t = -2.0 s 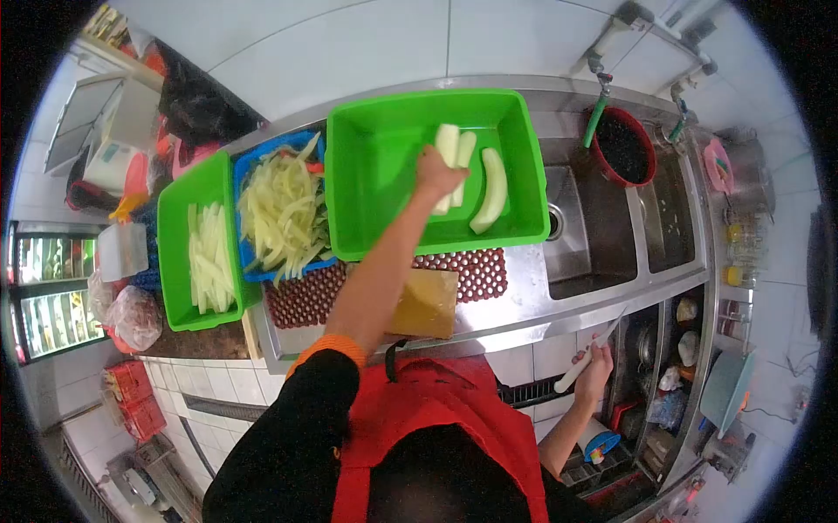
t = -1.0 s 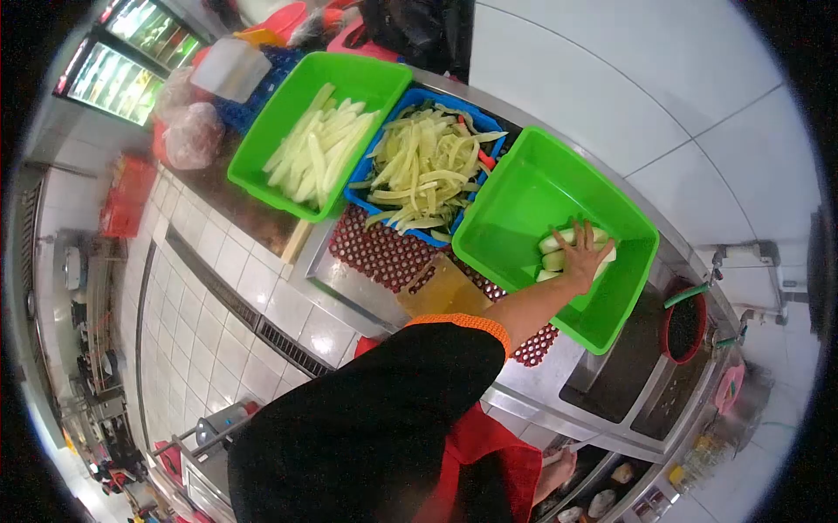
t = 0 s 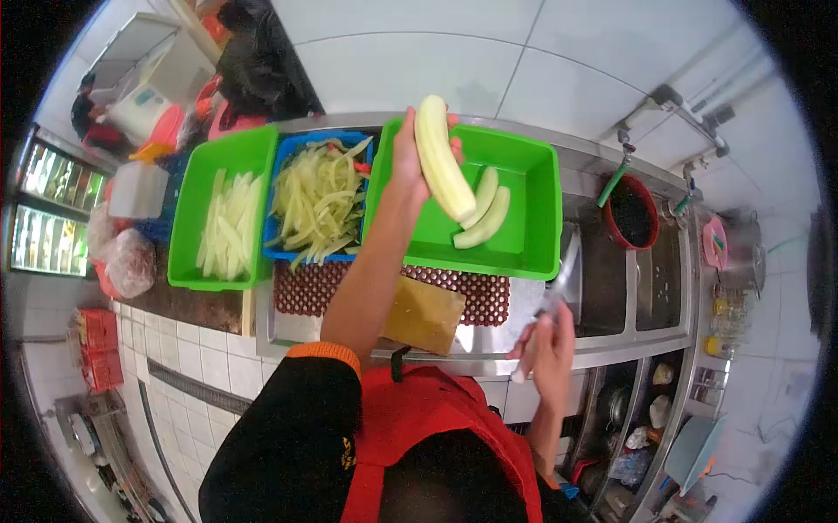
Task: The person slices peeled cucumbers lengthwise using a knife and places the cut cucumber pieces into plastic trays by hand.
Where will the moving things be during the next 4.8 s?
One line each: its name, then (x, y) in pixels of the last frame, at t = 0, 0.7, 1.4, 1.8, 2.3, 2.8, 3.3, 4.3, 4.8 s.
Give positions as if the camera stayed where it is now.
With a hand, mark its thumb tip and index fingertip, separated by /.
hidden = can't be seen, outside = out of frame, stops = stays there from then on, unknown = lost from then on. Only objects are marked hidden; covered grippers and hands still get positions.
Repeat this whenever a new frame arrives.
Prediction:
white-handled knife: (550, 303) (493, 217) (439, 206) (436, 190) (412, 192) (402, 174) (367, 77) (486, 157) (429, 261)
peeled cucumber: (440, 160) (423, 144) (406, 122) (409, 123) (383, 152) (394, 183) (397, 151) (436, 198) (311, 245)
left hand: (409, 106)/(444, 110) (375, 99)/(425, 99) (342, 67)/(399, 65) (342, 49)/(408, 54) (279, 8)/outside (298, 27)/(377, 27) (335, 92)/(402, 96) (463, 221)/(439, 191) (286, 233)/(335, 243)
right hand: (541, 319)/(545, 299) (465, 265)/(492, 232) (415, 262)/(431, 251) (412, 246)/(426, 236) (399, 254)/(396, 210) (377, 257)/(391, 211) (422, 177)/(432, 148) (476, 152)/(478, 164) (431, 306)/(440, 270)

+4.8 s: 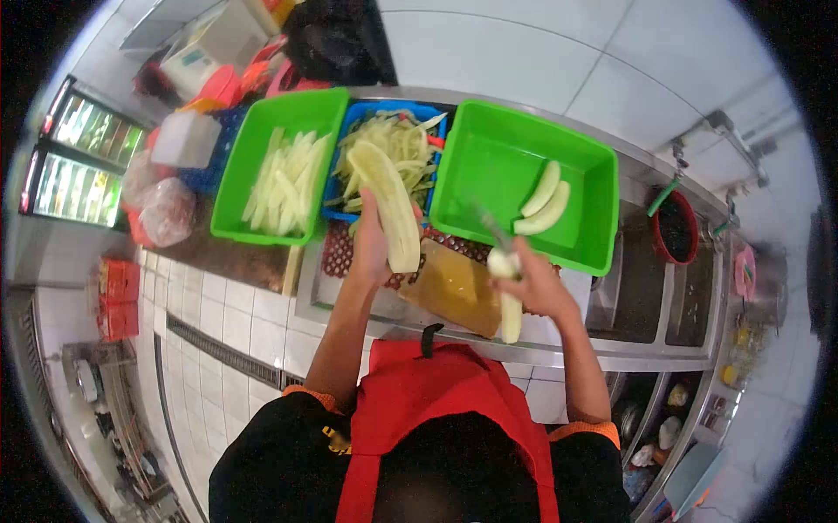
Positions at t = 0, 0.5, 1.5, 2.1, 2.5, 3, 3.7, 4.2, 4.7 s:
white-handled knife: (499, 238) (488, 257) (444, 256) (424, 214) (443, 212) (412, 130) (439, 235) (443, 276) (417, 264)
peeled cucumber: (390, 204) (323, 187) (382, 171) (402, 178) (458, 233) (457, 184) (427, 271) (356, 287) (322, 268)
peeled cucumber half: (508, 295) (471, 305) stops
peeled cucumber quarter: hidden hidden hidden hidden hidden hidden hidden (450, 279) (395, 258)
left hand: (366, 187)/(415, 205) (231, 174)/(329, 130) (252, 152)/(372, 100) (247, 120)/(296, 75) (357, 135)/(421, 120) (490, 178)/(451, 156) (455, 299)/(429, 262) (337, 276)/(366, 265) (294, 270)/(349, 260)
right hand: (495, 283)/(508, 249) (486, 287)/(487, 287) (440, 286)/(448, 277) (427, 271)/(435, 247) (438, 245)/(449, 222) (480, 184)/(483, 172) (420, 256)/(430, 238) (450, 289)/(452, 272) (415, 220)/(430, 226)

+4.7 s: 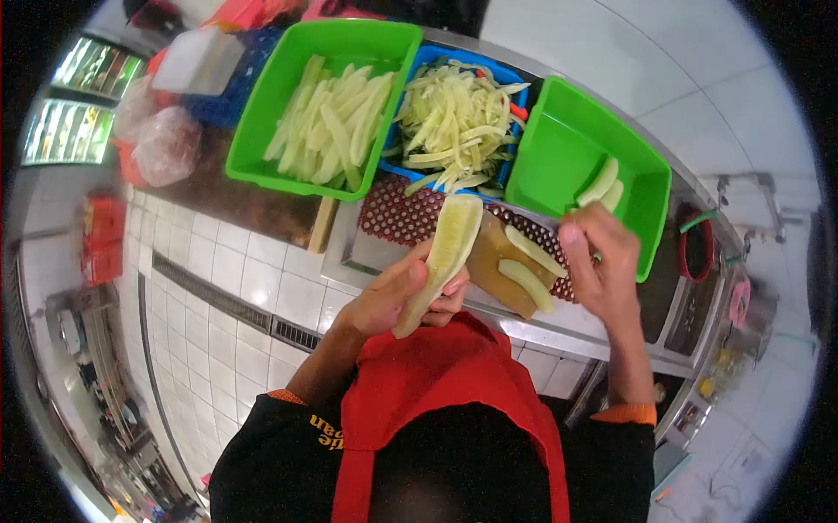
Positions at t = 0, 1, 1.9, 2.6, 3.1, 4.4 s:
white-handled knife: (494, 246) (450, 203) (435, 211) (427, 274) (408, 327) (465, 95)
peeled cucumber: (443, 261) (424, 260) (419, 252) (408, 297) (405, 298) (432, 110)
left hand: (415, 266)/(466, 251) (408, 255)/(453, 244) (397, 241)/(442, 228) (397, 256)/(432, 228) (391, 253)/(427, 233) (418, 75)/(443, 84)
right hand: (560, 227)/(568, 234) (490, 205)/(512, 204) (465, 219)/(488, 225) (440, 282)/(454, 280) (430, 322)/(443, 319) (436, 115)/(460, 111)

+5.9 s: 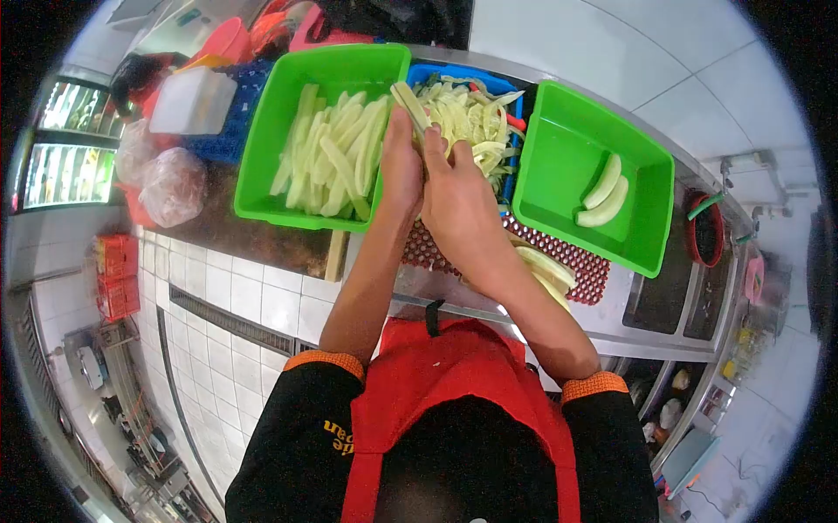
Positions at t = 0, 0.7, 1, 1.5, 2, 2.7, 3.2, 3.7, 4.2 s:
white-handled knife: (422, 124) (441, 125) (450, 126) (441, 122) (439, 133) (480, 124) (468, 137) (469, 147) (516, 172)
peeled cucumber: (414, 115) (424, 149) (428, 150) (425, 150) (425, 139) (436, 154) (426, 123) (417, 114) (370, 123)
left hand: (394, 109)/(427, 110) (398, 115)/(424, 119) (398, 112)/(431, 116) (392, 113)/(420, 110) (397, 107)/(414, 99) (445, 134)/(450, 130) (439, 136)/(424, 130) (437, 100)/(428, 95) (399, 143)/(395, 133)
right hand: (437, 178)/(438, 130) (457, 216)/(459, 168) (474, 182)/(477, 133) (465, 163)/(461, 121) (460, 178)/(458, 137) (488, 149)/(493, 137) (492, 170)/(493, 162) (485, 181)/(488, 173) (509, 187)/(501, 173)

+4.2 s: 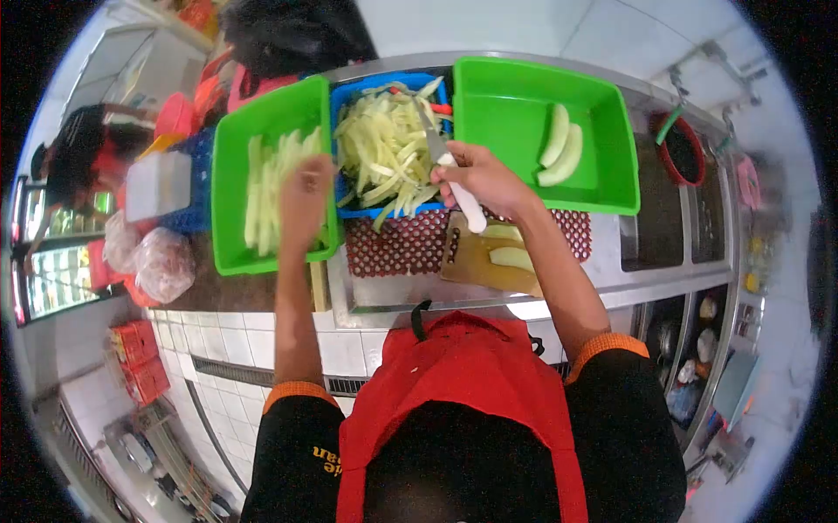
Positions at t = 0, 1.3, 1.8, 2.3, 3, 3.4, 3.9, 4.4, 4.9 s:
white-handled knife: (443, 157) (582, 183) (526, 193) (467, 302) (430, 331) (378, 208) (368, 99) (503, 135) (609, 280)
peeled cucumber quarter: (501, 233) (527, 243) (497, 253) (457, 301) (429, 294) (368, 170) (333, 89) (261, 155) hidden
left hand: (329, 169)/(325, 160) (505, 213)/(535, 197) (472, 224)/(512, 210) (420, 276)/(462, 264) (409, 267)/(443, 245) (353, 141)/(382, 130) (321, 77)/(337, 69) (244, 143)/(260, 130) (519, 279)/(531, 255)
right hand: (438, 173)/(431, 163) (613, 195)/(611, 194) (556, 204)/(567, 208) (486, 300)/(497, 298) (453, 329)/(465, 324) (387, 206)/(401, 203) (381, 101)/(397, 125) (500, 133)/(491, 148) (616, 266)/(603, 261)

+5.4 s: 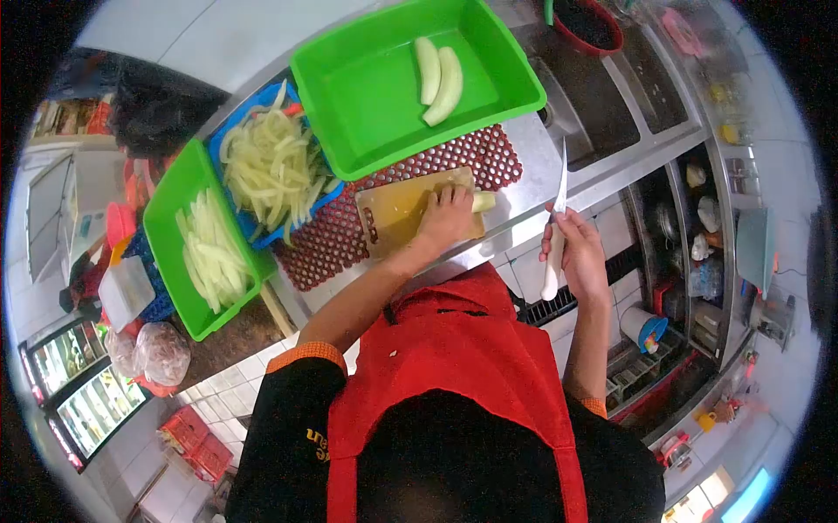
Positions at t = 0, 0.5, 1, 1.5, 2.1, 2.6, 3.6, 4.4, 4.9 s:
white-handled knife: (558, 220) (528, 200) (359, 194) (337, 197) (305, 167) (257, 186) (253, 146) (349, 128) (391, 195)
peeled cucumber half: (465, 201) (392, 176) (226, 143) (224, 162) (250, 175) (207, 235) (290, 198) (334, 223) (286, 281)
peeled cucumber quarter: hidden hidden hidden hidden hidden hidden hidden (359, 202) (442, 215)
left hand: (464, 211)/(466, 188) (358, 144)/(407, 120) (147, 179)/(188, 99) (142, 195)/(173, 128) (125, 226)/(139, 156) (104, 245)/(112, 199) (297, 179)/(275, 160) (333, 187)/(332, 178) (254, 270)/(269, 226)
right hand: (560, 215)/(545, 209) (525, 205)/(514, 183) (366, 244)/(376, 221) (342, 233)/(344, 210) (326, 220)/(312, 179) (297, 239)/(291, 211) (321, 144)/(311, 130) (334, 150)/(339, 142) (406, 206)/(398, 191)

